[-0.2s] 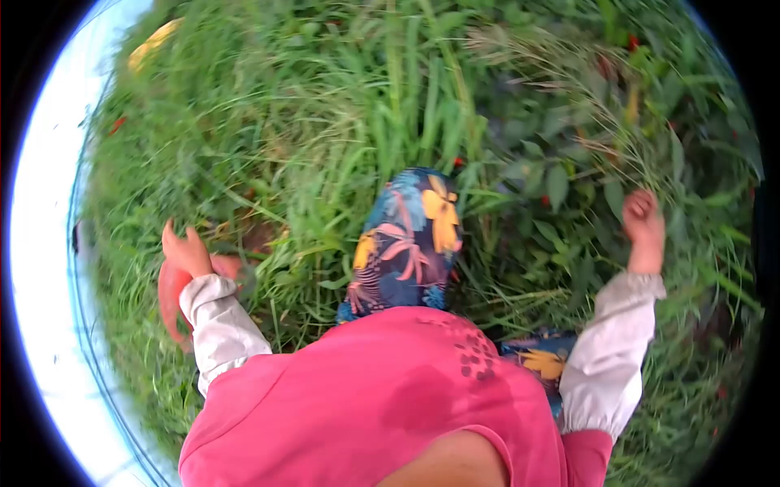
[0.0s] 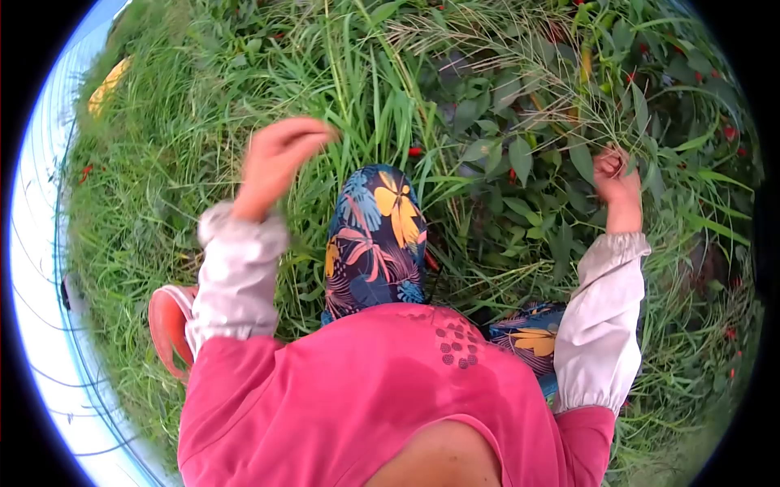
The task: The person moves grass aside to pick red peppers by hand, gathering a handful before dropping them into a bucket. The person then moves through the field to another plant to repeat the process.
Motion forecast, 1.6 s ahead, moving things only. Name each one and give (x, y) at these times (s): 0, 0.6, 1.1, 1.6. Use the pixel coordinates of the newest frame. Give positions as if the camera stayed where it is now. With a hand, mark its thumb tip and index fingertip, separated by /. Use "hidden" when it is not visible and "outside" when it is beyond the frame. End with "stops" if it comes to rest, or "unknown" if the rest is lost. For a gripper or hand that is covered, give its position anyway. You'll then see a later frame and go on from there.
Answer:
red chili pepper: (416, 151) (383, 124) (358, 104) (461, 73)
grass stalk with feathery seed head: (530, 75) (519, 86) (516, 96) hidden
leafy pepper plant: (536, 128) (536, 128) (533, 128) (515, 126)
left hand: (312, 145)/(319, 142) (407, 150)/(402, 143) (362, 102)/(366, 98) (490, 97)/(503, 89)
right hand: (617, 145)/(618, 153) (612, 141)/(608, 143) (606, 151)/(600, 152) (561, 181)/(558, 192)

